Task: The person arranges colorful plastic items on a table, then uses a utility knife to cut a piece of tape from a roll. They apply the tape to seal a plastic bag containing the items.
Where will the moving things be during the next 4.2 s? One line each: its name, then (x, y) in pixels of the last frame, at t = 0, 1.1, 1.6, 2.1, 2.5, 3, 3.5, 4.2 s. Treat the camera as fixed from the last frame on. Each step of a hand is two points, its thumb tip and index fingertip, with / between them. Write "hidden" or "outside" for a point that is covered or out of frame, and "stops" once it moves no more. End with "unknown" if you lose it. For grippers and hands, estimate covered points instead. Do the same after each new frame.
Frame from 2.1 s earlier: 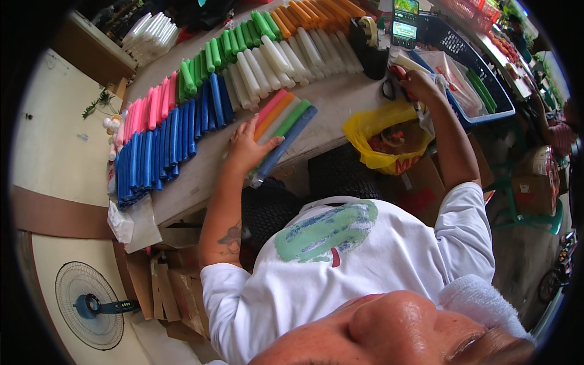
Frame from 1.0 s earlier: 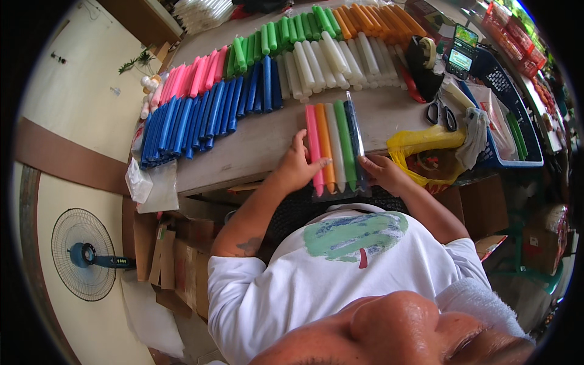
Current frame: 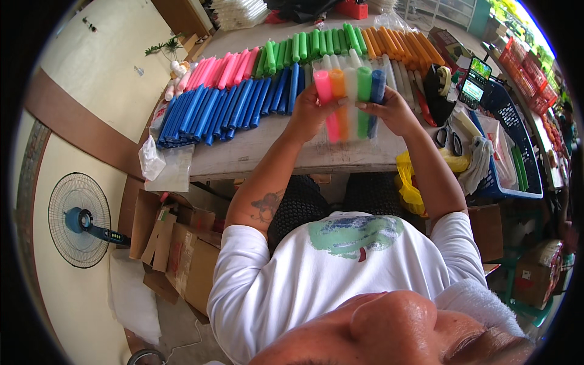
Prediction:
left hand: (344, 101)/(341, 83) (343, 85)/(326, 65) (337, 78)/(326, 73) (334, 67)/(329, 72) (335, 70)/(332, 71) (336, 72)/(332, 73) (334, 72)/(333, 70) (332, 67)/(335, 57)
right hand: (359, 105)/(357, 92) (378, 91)/(390, 71) (378, 89)/(381, 79) (378, 77)/(378, 76) (382, 79)/(375, 71) (382, 77)/(381, 72) (380, 77)/(383, 75) (373, 70)/(364, 68)

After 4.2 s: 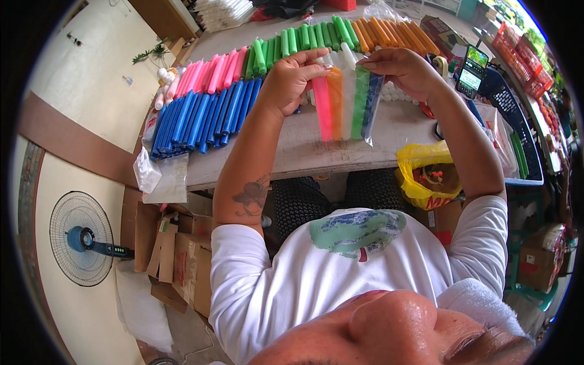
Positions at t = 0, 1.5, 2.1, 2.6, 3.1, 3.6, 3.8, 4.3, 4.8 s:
left hand: (324, 65)/(327, 54) (320, 66)/(326, 60) (344, 82)/(338, 52) (362, 84)/(351, 61) (364, 82)/(352, 69) (355, 80)/(353, 74) (353, 78)/(354, 74) (354, 79)/(357, 78) (350, 81)/(353, 79)
right hand: (367, 66)/(358, 63) (367, 67)/(357, 59) (366, 67)/(359, 62) (366, 67)/(361, 64) (370, 72)/(364, 64) (372, 78)/(365, 69) (371, 80)/(365, 69) (462, 88)/(462, 89) (444, 99)/(441, 100)

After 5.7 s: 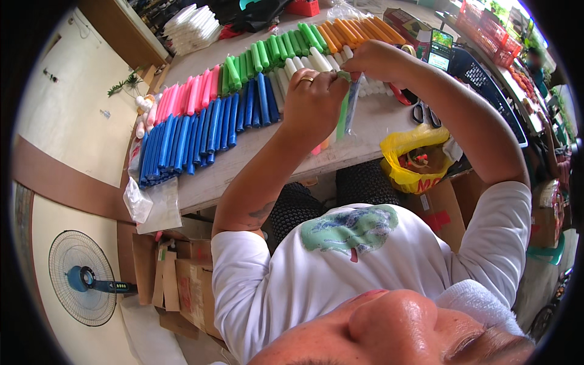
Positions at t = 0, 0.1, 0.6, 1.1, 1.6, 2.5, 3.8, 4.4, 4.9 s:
left hand: (340, 88)/(340, 86) (338, 89)/(337, 87) (328, 80)/(328, 80) (330, 88)/(327, 82) (316, 92)/(302, 74) (310, 92)/(301, 90) (308, 95)/(305, 69) (312, 95)/(311, 78) (311, 100)/(288, 80)
right hand: (339, 66)/(350, 75) (336, 70)/(355, 82) (340, 72)/(336, 63) (343, 89)/(335, 72) (337, 88)/(328, 76) (328, 87)/(319, 75) (332, 86)/(329, 81) (333, 85)/(330, 81) (332, 87)/(325, 76)

